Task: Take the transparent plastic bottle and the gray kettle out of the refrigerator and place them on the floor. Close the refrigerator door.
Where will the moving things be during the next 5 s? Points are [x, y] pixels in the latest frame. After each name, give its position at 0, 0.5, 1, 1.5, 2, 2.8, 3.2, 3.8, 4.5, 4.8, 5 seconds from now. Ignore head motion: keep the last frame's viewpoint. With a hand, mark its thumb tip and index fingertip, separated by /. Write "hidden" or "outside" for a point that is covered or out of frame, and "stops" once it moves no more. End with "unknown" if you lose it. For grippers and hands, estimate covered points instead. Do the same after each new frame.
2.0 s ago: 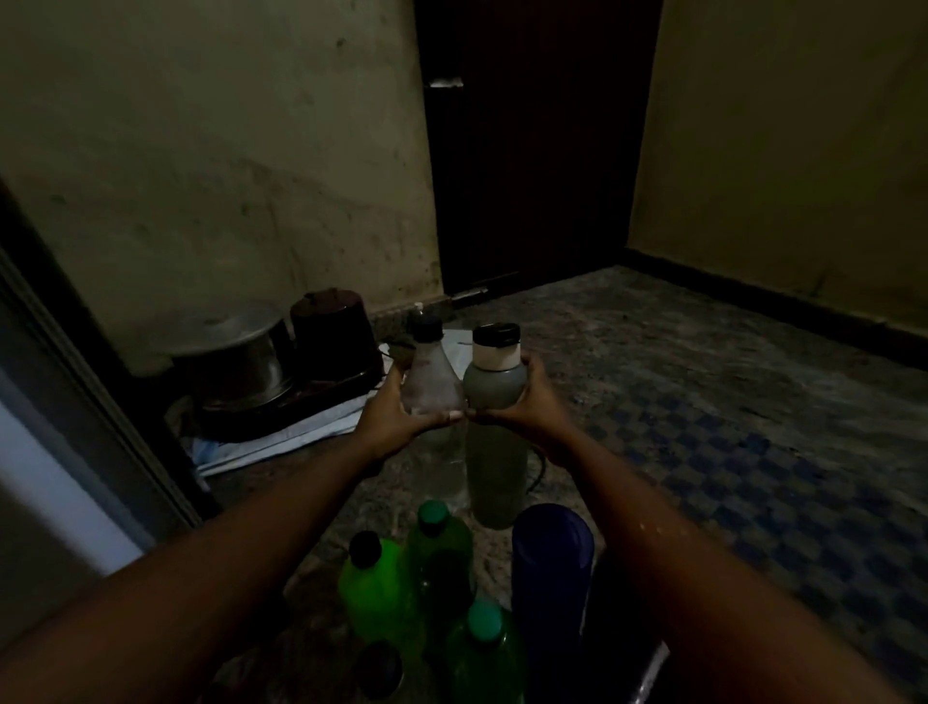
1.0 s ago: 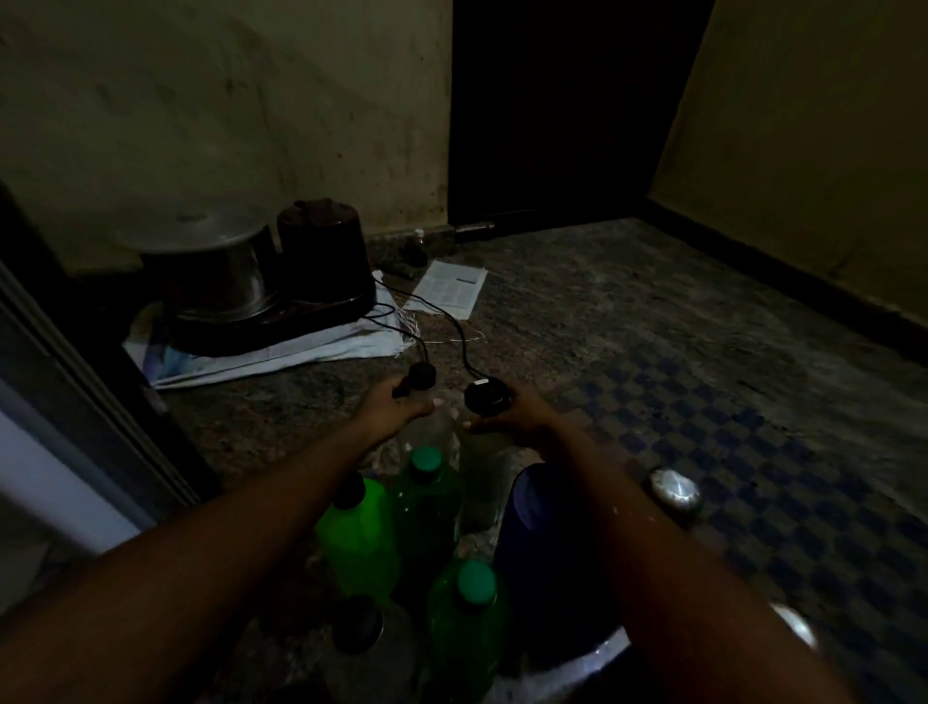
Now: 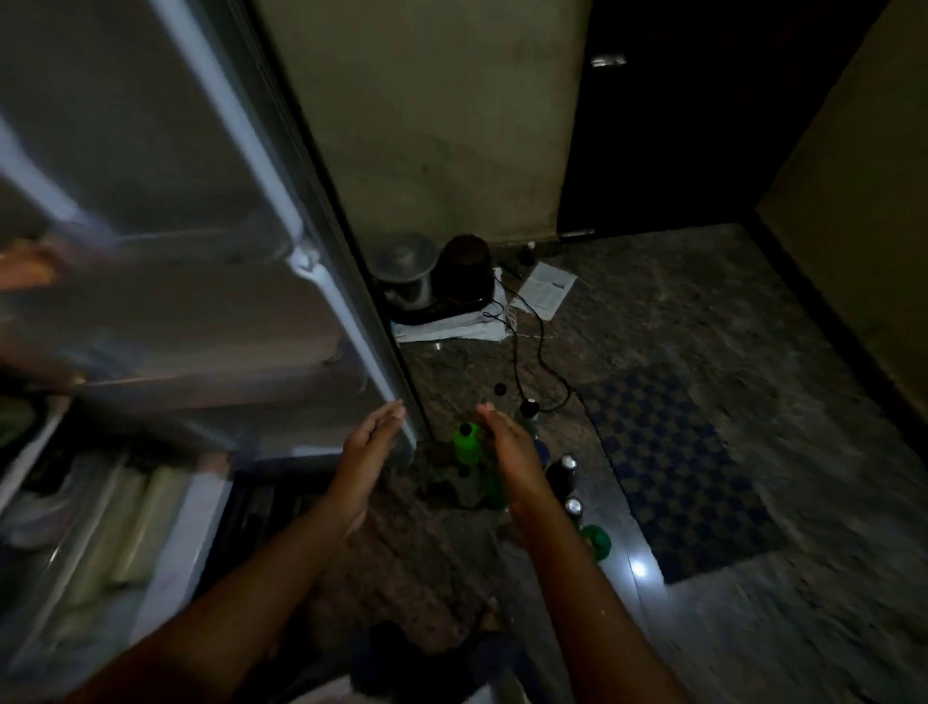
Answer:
refrigerator door: [203, 261] [203, 261] [171, 253] [183, 283] [22, 403] outside outside outside stops
left hand: [395, 415]/[402, 403] [239, 377]/[247, 352] [211, 157]/[180, 146] [254, 243]/[208, 218] outside unknown
right hand: [483, 406]/[470, 409] [380, 330]/[366, 336] [291, 105]/[295, 136] [275, 209]/[262, 192] outside outside outside outside outside outside outside

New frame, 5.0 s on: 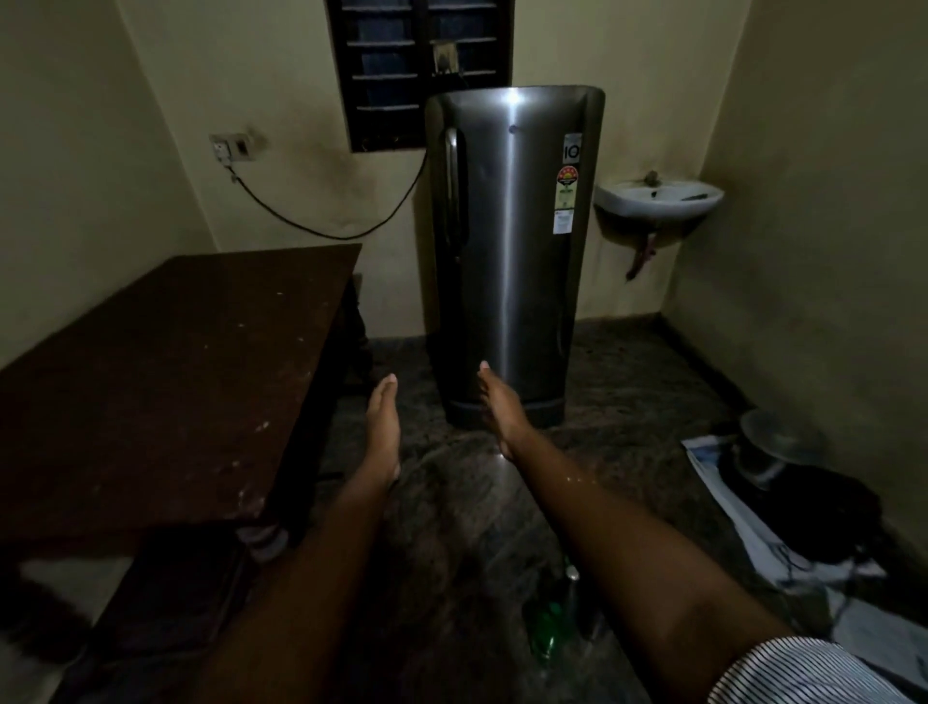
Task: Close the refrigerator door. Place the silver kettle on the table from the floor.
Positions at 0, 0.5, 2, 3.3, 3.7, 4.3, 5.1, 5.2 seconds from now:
silver steel bottle: hidden hidden [592, 583] [746, 629] [821, 703] [434, 667] outside outside
silver steel bottle: hidden hidden [625, 580] [761, 589] [741, 621] [395, 571] outside outside
left hand: [392, 379]/[394, 377] [542, 646]/[522, 621] [626, 563]/[606, 566] [812, 594]/[757, 578] [863, 638]/[819, 633] [445, 560]/[383, 540] outside outside
right hand: [480, 366]/[472, 377] [660, 591]/[625, 588] [638, 556]/[623, 546] [801, 574]/[759, 561] [827, 609]/[764, 583] [414, 533]/[353, 491] outside outside

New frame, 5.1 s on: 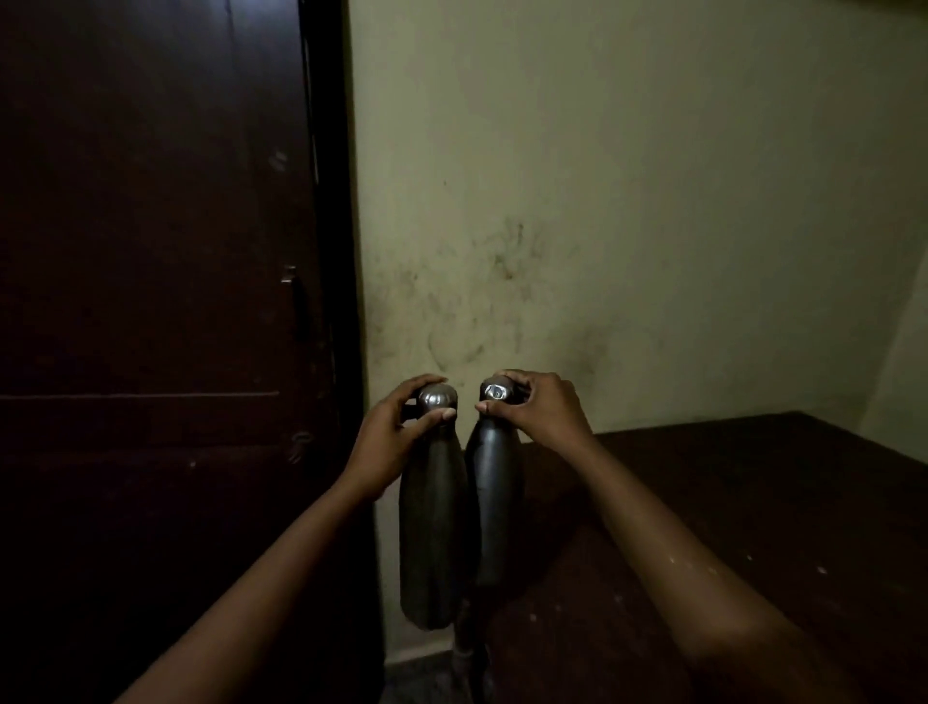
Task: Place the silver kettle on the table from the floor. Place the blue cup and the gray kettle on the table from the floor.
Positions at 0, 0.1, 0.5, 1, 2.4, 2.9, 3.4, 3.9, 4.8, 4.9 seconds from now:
silver steel bottle: [434, 511] [449, 456] [483, 399] [496, 403] stops
silver steel bottle: [494, 486] [503, 451] [522, 396] [529, 396] stops
left hand: [457, 406]/[452, 375] [465, 373]/[460, 348] [495, 348]/[487, 333] [504, 357]/[499, 342] [490, 450]/[498, 451] outside unknown
right hand: [478, 402]/[490, 382] [486, 371]/[498, 360] [507, 339]/[520, 335] [518, 343]/[529, 343] [535, 450]/[533, 450] outside unknown

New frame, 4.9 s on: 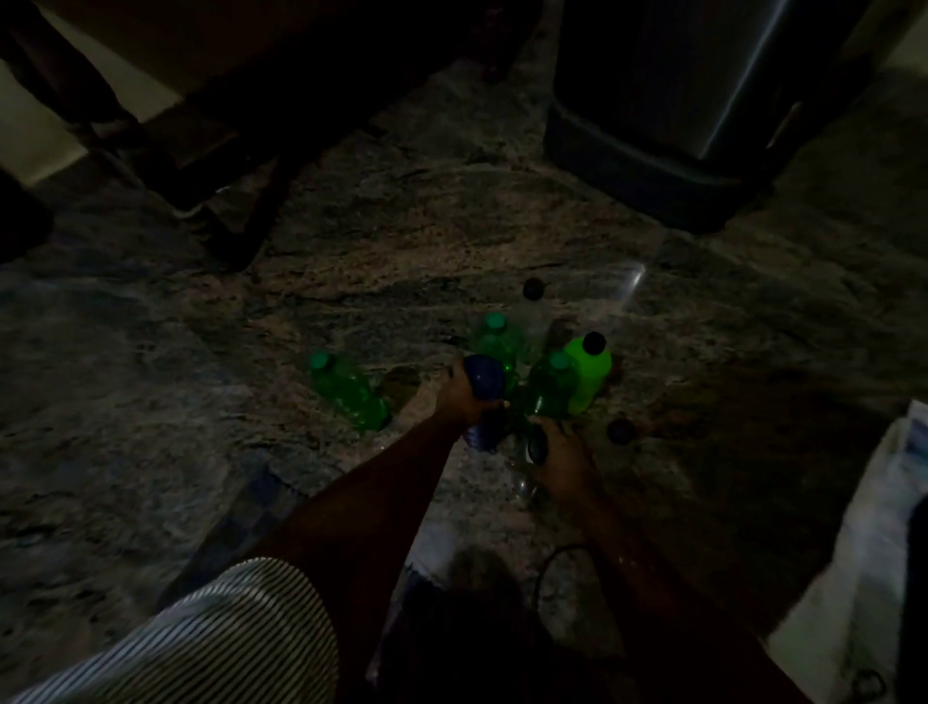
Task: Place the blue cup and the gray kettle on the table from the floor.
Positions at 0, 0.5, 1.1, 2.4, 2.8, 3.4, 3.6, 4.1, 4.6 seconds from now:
gray bottle with white collar and black lid: [532, 462] [505, 482] hidden outside outside outside outside stops
tall blue cup: [484, 396] [400, 454] hidden outside outside outside outside outside outside
left hand: [510, 405]/[459, 364] [415, 506]/[369, 418] unknown
right hand: [532, 454]/[539, 424] [496, 510]/[484, 458] unknown

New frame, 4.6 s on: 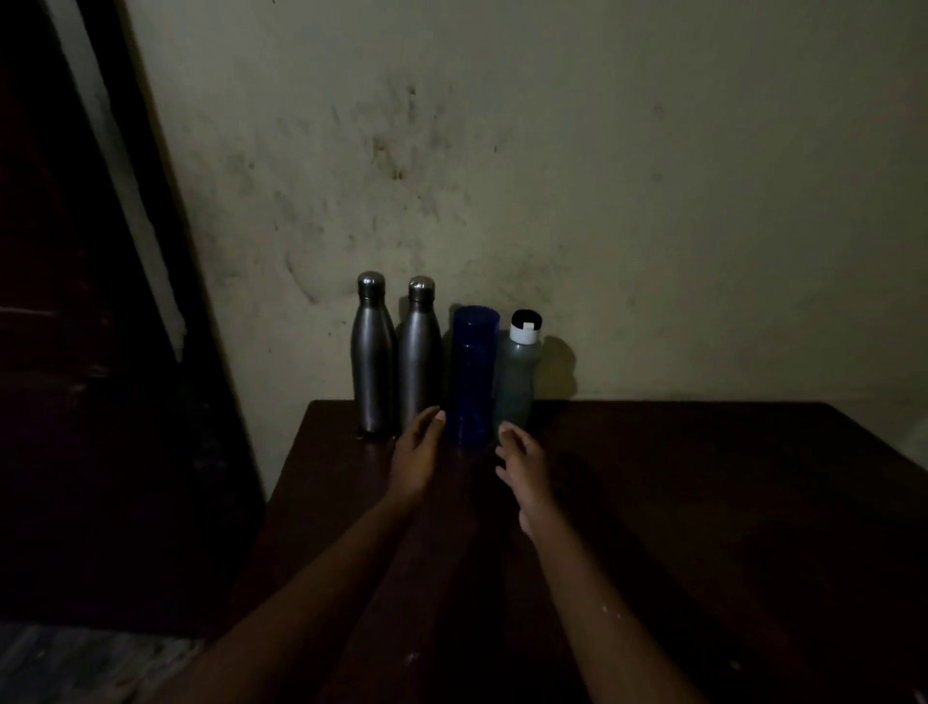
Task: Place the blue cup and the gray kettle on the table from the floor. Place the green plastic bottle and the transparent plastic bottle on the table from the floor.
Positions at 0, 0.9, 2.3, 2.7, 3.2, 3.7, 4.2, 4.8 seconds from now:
left hand: [441, 415]/[441, 405] outside unknown
right hand: [502, 430]/[500, 424] outside unknown

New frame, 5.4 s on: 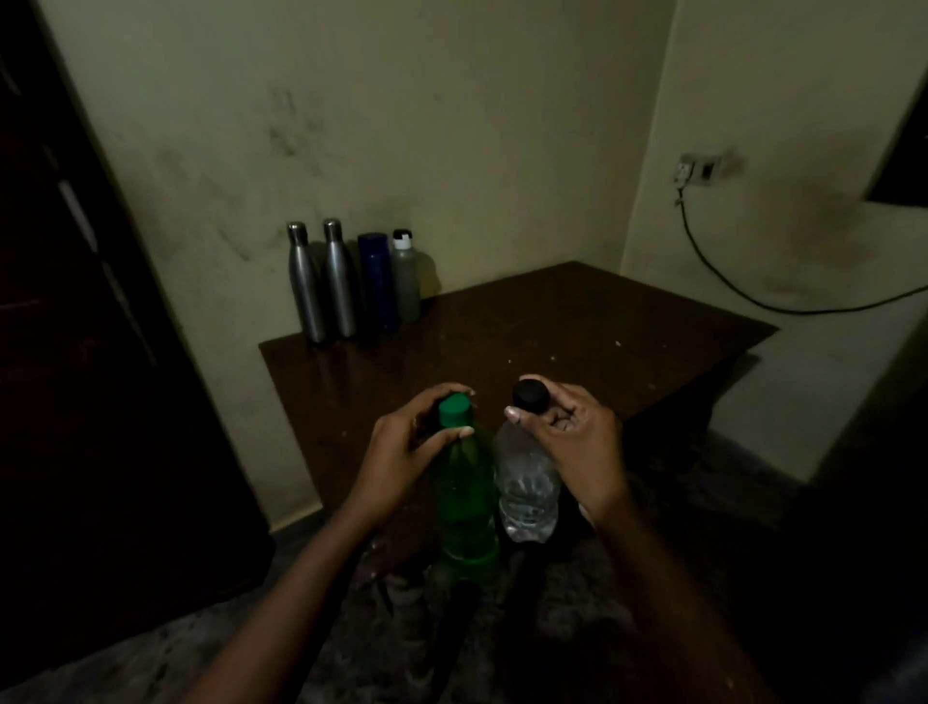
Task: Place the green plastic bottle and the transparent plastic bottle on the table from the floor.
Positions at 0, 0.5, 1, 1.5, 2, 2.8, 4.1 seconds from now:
transparent plastic bottle with black cap: [528, 469] [497, 322] [474, 269] [457, 264] stops
green plastic bottle with green cap: [465, 491] [460, 337] [450, 275] [436, 270] stops
left hand: [470, 435]/[472, 389] [460, 289]/[455, 265] [452, 238]/[443, 226] [440, 235]/[429, 226] [445, 233]/[431, 227] [400, 322]/[406, 328] outside
right hand: [507, 415]/[518, 379] [486, 273]/[494, 262] [463, 234]/[466, 230] [451, 225]/[453, 224] [469, 235]/[464, 235] [448, 310]/[449, 316] unknown

